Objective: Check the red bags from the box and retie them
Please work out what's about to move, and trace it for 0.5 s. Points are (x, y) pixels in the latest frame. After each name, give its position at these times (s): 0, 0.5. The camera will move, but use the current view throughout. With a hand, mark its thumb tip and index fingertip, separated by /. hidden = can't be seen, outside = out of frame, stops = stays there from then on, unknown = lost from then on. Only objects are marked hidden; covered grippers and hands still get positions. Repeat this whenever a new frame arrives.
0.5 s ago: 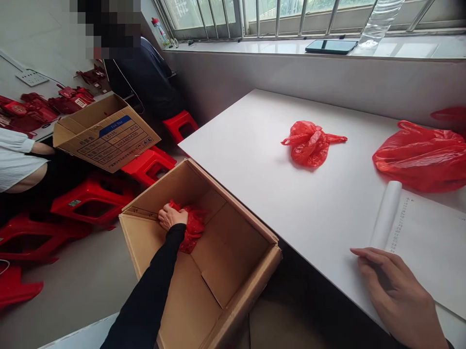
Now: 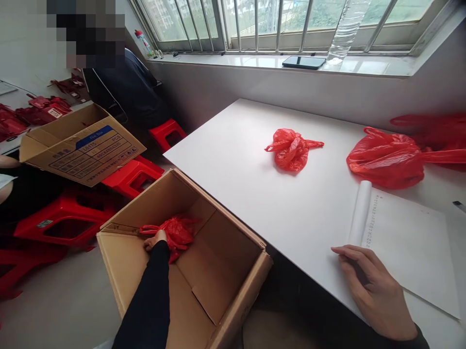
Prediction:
right hand: (344, 261)/(334, 252) (346, 247)/(330, 243)

